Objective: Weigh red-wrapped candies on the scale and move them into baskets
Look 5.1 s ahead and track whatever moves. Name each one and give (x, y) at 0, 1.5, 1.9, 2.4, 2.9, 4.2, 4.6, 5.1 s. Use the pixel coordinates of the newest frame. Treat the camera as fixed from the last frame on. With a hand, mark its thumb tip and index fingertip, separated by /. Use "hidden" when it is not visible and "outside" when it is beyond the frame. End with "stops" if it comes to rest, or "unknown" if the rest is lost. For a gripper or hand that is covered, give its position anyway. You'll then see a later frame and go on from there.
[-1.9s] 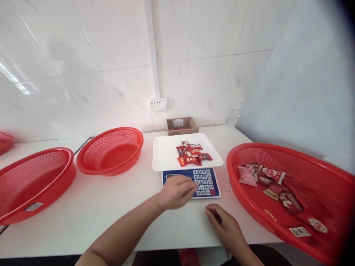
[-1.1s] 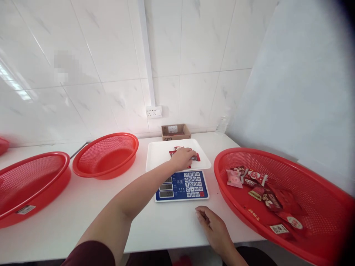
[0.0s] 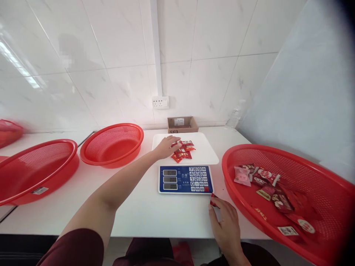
small dark red candy: (214, 199) (252, 193) (252, 193) (252, 193) (252, 193) (252, 193) hidden hidden
bunch of red-wrapped candies: (179, 154) (182, 155) (182, 151) (158, 133) (109, 157) stops
left hand: (180, 144)/(180, 139) (186, 159)/(188, 145) (187, 156)/(183, 151) (161, 135)/(156, 135) (145, 136)/(140, 131) (136, 143)/(134, 136) (139, 159)/(138, 150) (180, 212)/(187, 212)
right hand: (210, 206)/(209, 199) (183, 209)/(179, 208) stops

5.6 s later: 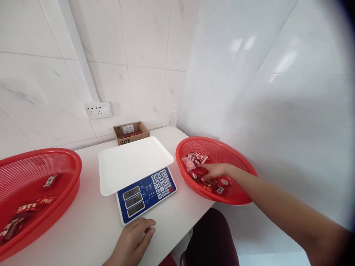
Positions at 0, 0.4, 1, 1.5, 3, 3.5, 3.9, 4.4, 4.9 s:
large plain red candy packet: hidden hidden (194, 146) (146, 148) (149, 160) stops
dark red candy with picture label: hidden hidden (193, 149) (140, 164) stops
handful of red and white candies: hidden hidden hidden hidden hidden (194, 175) (199, 163) (148, 151) (136, 154)
right hand: (204, 177)/(198, 164) (205, 166)/(198, 158) (188, 142)/(185, 140) (143, 147)/(144, 146) (216, 184)/(207, 178) (194, 184)/(187, 177) (202, 163)/(195, 161) (154, 152)/(146, 152) (143, 151)/(132, 146)

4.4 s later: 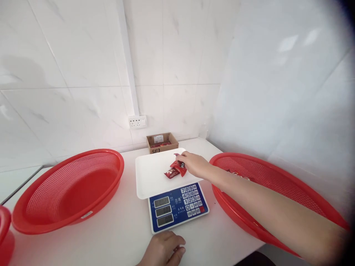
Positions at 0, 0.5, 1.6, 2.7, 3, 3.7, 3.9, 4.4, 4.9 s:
handful of red and white candies: (180, 162) (168, 164) (167, 165) (166, 170) (165, 171) (165, 171) (163, 173) stops
left hand: (181, 249)/(186, 246) (183, 257)/(189, 250) (184, 257)/(189, 250) (185, 256)/(188, 249) (184, 255)/(187, 248) (184, 255)/(186, 248) (184, 255)/(186, 247) (183, 255)/(187, 248) (185, 255)/(190, 253)
right hand: (186, 164)/(177, 163) (175, 161)/(165, 156) (171, 168)/(165, 161) (169, 162)/(164, 160) (170, 160)/(163, 157) (165, 167)/(162, 160) (163, 169)/(162, 160) (169, 169)/(168, 166) (245, 201)/(240, 202)

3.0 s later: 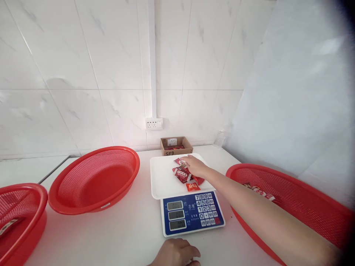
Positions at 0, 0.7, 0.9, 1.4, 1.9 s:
handful of red and white candies: (181, 173) (181, 173) (178, 176) (174, 175) (174, 175)
right hand: (186, 164)/(179, 160) (180, 169)/(177, 162) (178, 172)/(177, 163) (185, 172)/(183, 169) (272, 219)/(265, 220)

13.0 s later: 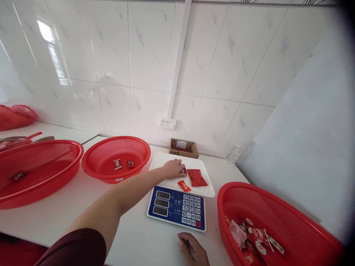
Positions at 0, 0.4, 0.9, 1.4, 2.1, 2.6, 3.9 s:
large plain red candy packet: (197, 177) (197, 177) (197, 177) (197, 177) (201, 178) (152, 148) (137, 163)
dark red candy with picture label: (183, 171) (170, 162) (147, 163) (125, 163) stops
left hand: (187, 175)/(184, 169) (172, 162)/(171, 159) unknown

